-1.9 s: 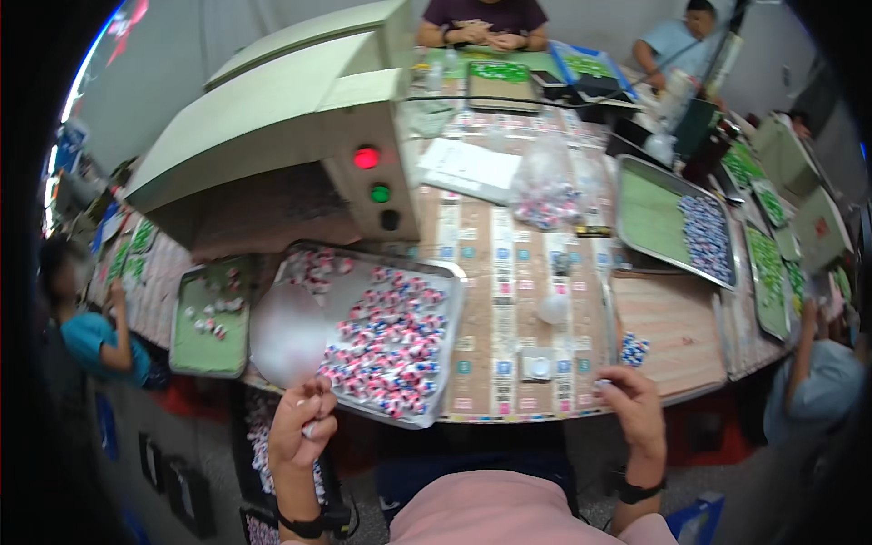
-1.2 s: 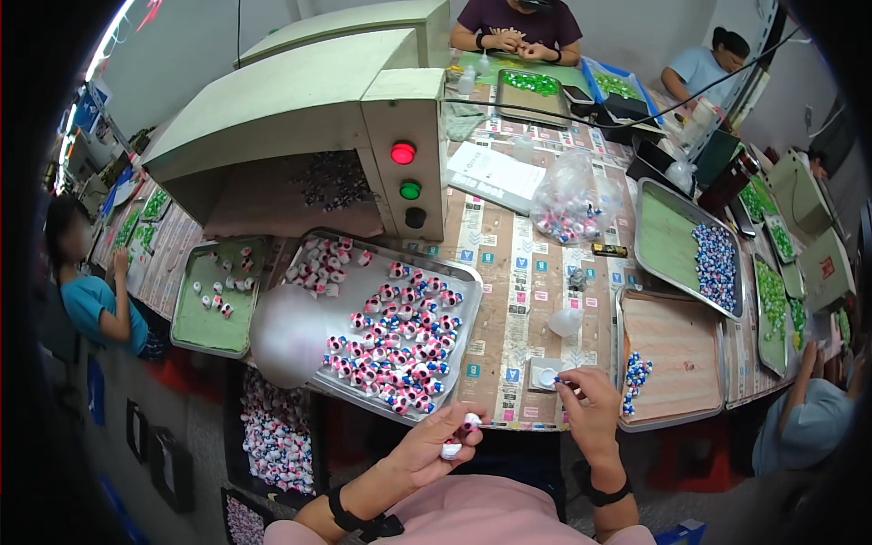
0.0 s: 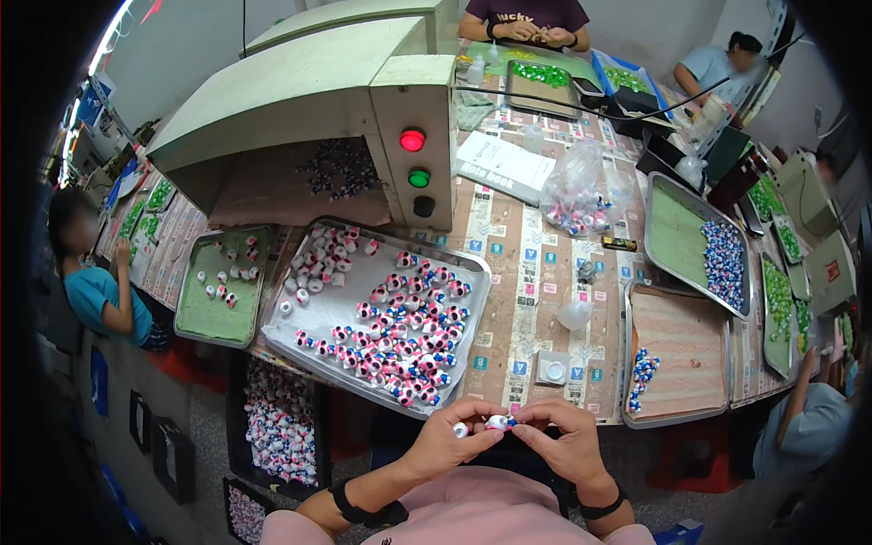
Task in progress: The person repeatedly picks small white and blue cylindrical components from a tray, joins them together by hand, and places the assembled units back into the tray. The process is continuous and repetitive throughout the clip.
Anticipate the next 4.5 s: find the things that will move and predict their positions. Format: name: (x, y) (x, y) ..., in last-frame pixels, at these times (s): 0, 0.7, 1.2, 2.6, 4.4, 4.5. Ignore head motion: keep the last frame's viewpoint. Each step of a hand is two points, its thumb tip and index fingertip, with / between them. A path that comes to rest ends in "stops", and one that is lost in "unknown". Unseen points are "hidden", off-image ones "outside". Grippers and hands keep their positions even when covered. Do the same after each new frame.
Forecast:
white and pink toy body: (497, 422) (468, 424) (309, 349) hidden hidden hidden
small blue toy head: (511, 422) (481, 424) hidden hidden hidden hidden
white and pink toy body: (461, 429) (430, 425) hidden (468, 411) (500, 423) (499, 423)
small blue toy head: hidden hidden hidden (570, 381) (512, 423) (511, 423)
left hand: (499, 435)/(503, 413) (466, 432)/(474, 415) (314, 357)/(312, 344) (459, 396)/(475, 391) (496, 428)/(504, 413) (495, 429)/(502, 414)
right hand: (518, 430)/(518, 416) (523, 432)/(519, 414) (638, 394)/(643, 383) (574, 387)/(574, 375) (517, 428)/(514, 415) (516, 429)/(513, 415)

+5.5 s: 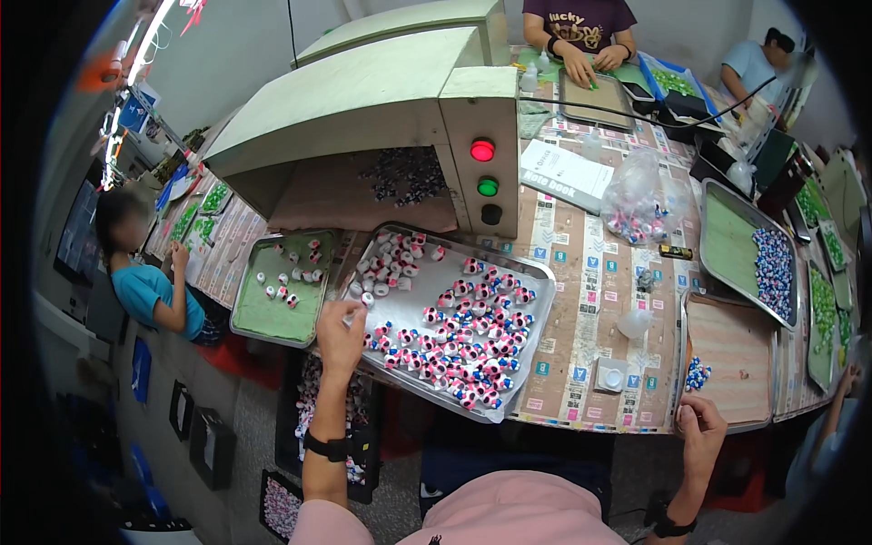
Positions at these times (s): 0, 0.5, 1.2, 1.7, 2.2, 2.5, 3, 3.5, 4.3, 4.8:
white and pink toy body: hidden hidden (364, 338) (539, 415) (544, 422) (546, 420) (557, 420) (560, 423) (393, 340) hidden
small blue toy head: hidden hidden (688, 412) (637, 422) (628, 398) (624, 385) (613, 384) (573, 423) (405, 338) hidden
white and pink toy body: hidden hidden hidden (503, 447) (505, 450) (509, 451) (519, 451) (523, 453) (371, 356) (319, 338)
left hand: (366, 313)/(355, 303) (362, 302)/(354, 285) (350, 332)/(363, 318) (525, 415)/(544, 403) (533, 422)/(550, 411) (536, 421)/(552, 412) (550, 422)/(561, 412) (554, 428)/(564, 416) (399, 352)/(395, 336) (334, 333)/(333, 324)
right hand: (685, 409)/(683, 404) (694, 413)/(693, 407) (687, 419)/(691, 406) (635, 432)/(637, 416) (628, 406)/(626, 392) (625, 391)/(627, 378) (616, 391)/(618, 380) (578, 431)/(578, 414) (643, 412)/(644, 400) (705, 412)/(707, 401)

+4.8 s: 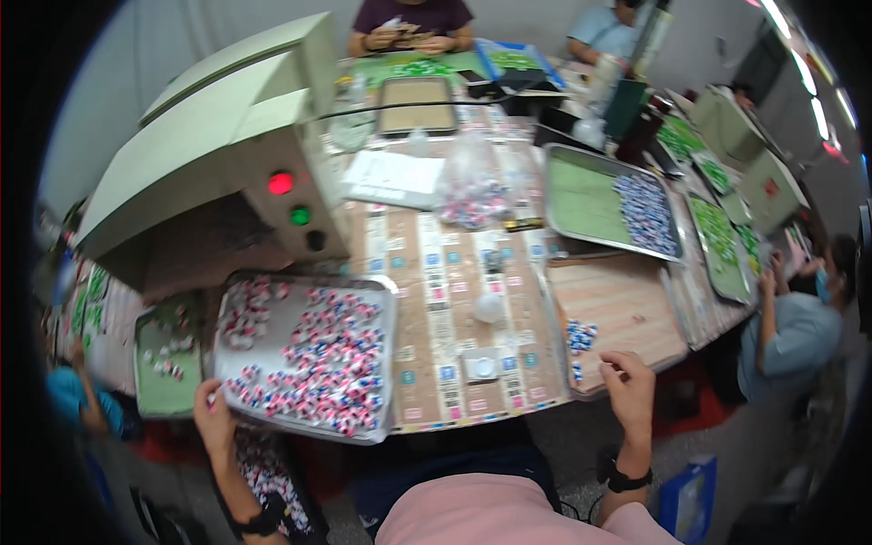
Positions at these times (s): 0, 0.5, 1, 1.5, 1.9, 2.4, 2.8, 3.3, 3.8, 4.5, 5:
white and pink toy body: (211, 399) (347, 425) (439, 426) (441, 427) (447, 424) (449, 429) (434, 435) (224, 380) hidden hidden hidden
small blue toy head: hidden (579, 366) (533, 382) (495, 365) (486, 382) (460, 426) (446, 434) (234, 379) hidden hidden hidden
white and pink toy body: hidden hidden hidden hidden (423, 433) (425, 437) (402, 442) (215, 391) (249, 396) (438, 425) (442, 429)
small blue toy head: hidden hidden hidden hidden hidden hidden hidden hidden (579, 365) (529, 385) (493, 364)
white and pink toy body: hidden (338, 459) (414, 464) (416, 468) (423, 465) (427, 465) (373, 461) (308, 449) (254, 433) (412, 466) (418, 470)
left hand: (222, 391)/(219, 382) (334, 418)/(351, 411) (432, 429)/(445, 418) (431, 429)/(444, 417) (439, 431)/(449, 415) (445, 437)/(452, 419) (422, 439)/(431, 422) (227, 381)/(222, 374) (248, 396)/(250, 381) (426, 427)/(444, 410) (432, 434)/(446, 416)
right hand: (607, 370)/(606, 359) (586, 378)/(584, 366) (538, 386)/(534, 374) (503, 370)/(500, 361) (494, 387)/(490, 377) (467, 433)/(462, 419) (460, 442)/(452, 427) (574, 371)/(569, 364) (588, 370)/(587, 357) (532, 389)/(528, 378) (498, 370)/(497, 361)

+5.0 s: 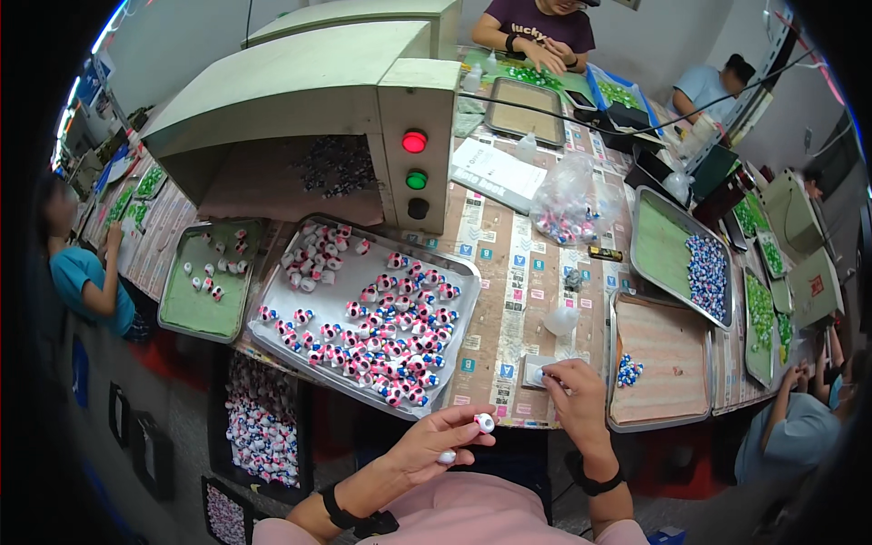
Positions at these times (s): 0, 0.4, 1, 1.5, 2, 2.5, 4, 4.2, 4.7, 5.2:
white and pink toy body: (484, 422) (489, 421) (488, 424) (416, 376) (274, 314) hidden hidden hidden hidden hidden
small blue toy head: (545, 373) (543, 381) (500, 425) (431, 380) hidden hidden hidden hidden hidden hidden
white and pink toy body: (447, 456) (453, 454) (456, 456) (392, 430) (331, 398) (278, 364) (478, 420) (482, 418) (492, 414) (494, 421)
small blue toy head: hidden hidden hidden hidden hidden (625, 381) (550, 377) (543, 372) (537, 391) (506, 420)
left hand: (474, 425)/(489, 411) (480, 426)/(492, 411) (485, 432)/(494, 416) (411, 382)/(416, 364) (279, 314)/(274, 311) (275, 329)/(279, 317) (476, 423)/(486, 408) (478, 424)/(487, 409) (485, 421)/(494, 405) (486, 427)/(496, 410)
right hand: (549, 380)/(550, 371) (546, 389)/(545, 378) (505, 430)/(504, 416) (520, 418)/(521, 400) (569, 411)/(570, 401) (628, 391)/(631, 382) (554, 384)/(556, 371) (545, 380)/(548, 369) (541, 398)/(543, 386) (509, 426)/(508, 412)

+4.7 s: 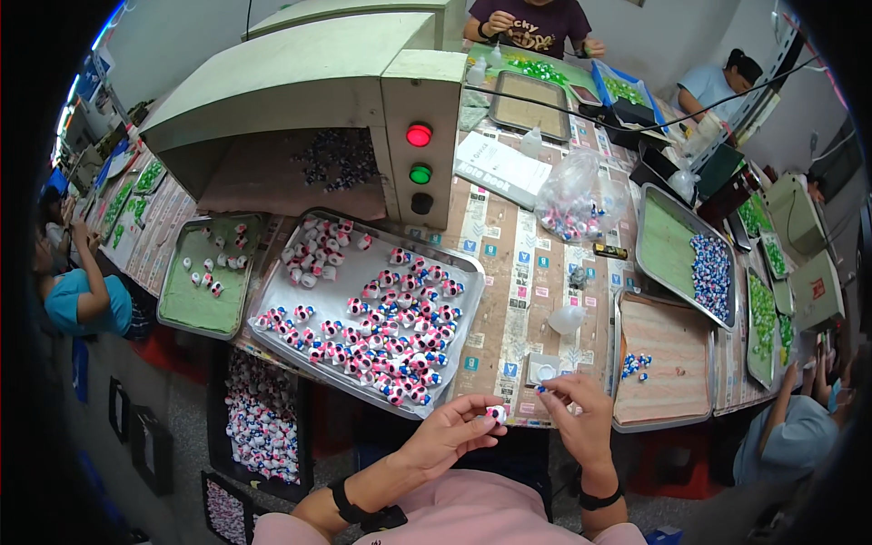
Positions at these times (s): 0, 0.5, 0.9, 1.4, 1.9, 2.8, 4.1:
white and pink toy body: (496, 413) (497, 420) (471, 413) (276, 299) hidden hidden hidden
small blue toy head: (541, 390) (510, 420) (485, 415) (286, 299) hidden hidden hidden
white and pink toy body: hidden hidden hidden hidden hidden (260, 257) (450, 409)
left hand: (488, 420)/(498, 403) (490, 426)/(499, 409) (457, 413)/(469, 396) (282, 301)/(274, 290) (315, 279)/(298, 249) (260, 239)/(261, 245) (435, 396)/(457, 403)
right hand: (545, 398)/(547, 385) (513, 426)/(512, 411) (503, 433)/(504, 416) (531, 422)/(529, 412) (539, 421)/(537, 411) (547, 419)/(545, 409) (628, 388)/(627, 376)

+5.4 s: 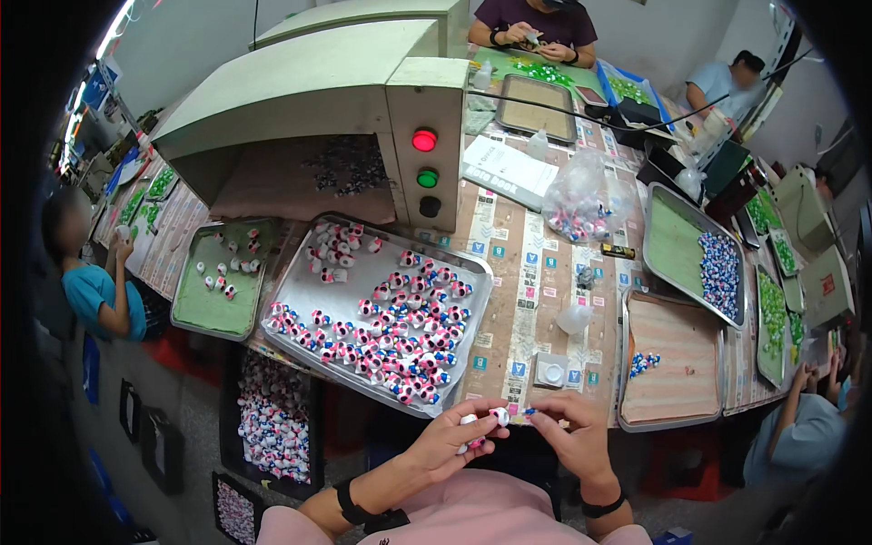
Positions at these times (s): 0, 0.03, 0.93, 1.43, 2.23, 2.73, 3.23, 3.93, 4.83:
white and pink toy body: (500, 416) (500, 416) (471, 393) (295, 302) hidden hidden hidden hidden hidden
small blue toy head: (530, 411) (527, 415) (484, 396) hidden hidden hidden hidden hidden hidden
white and pink toy body: (469, 421) (469, 421) (433, 395) (441, 400) (453, 408) (481, 413) (481, 417) (491, 418) (497, 428)
small blue toy head: hidden hidden hidden hidden (632, 375) (581, 393) (563, 372) (555, 380) (510, 428)
white and pink toy body: (473, 443) (473, 443) hidden hidden (446, 427) (467, 431) (455, 421) (466, 422) (467, 428)
left hand: (491, 418)/(503, 405) (491, 418)/(504, 405) (462, 397)/(468, 382) (296, 308)/(293, 294) (446, 409)/(465, 392) (473, 412)/(491, 399) (469, 416)/(486, 403) (487, 427)/(498, 405) (490, 431)/(501, 415)
right hand: (540, 414)/(541, 398) (536, 417)/(536, 401) (521, 423)/(523, 406) (621, 397)/(620, 389) (628, 385)/(632, 371) (581, 401)/(582, 383) (568, 381)/(568, 369) (557, 389)/(557, 375) (514, 434)/(512, 416)

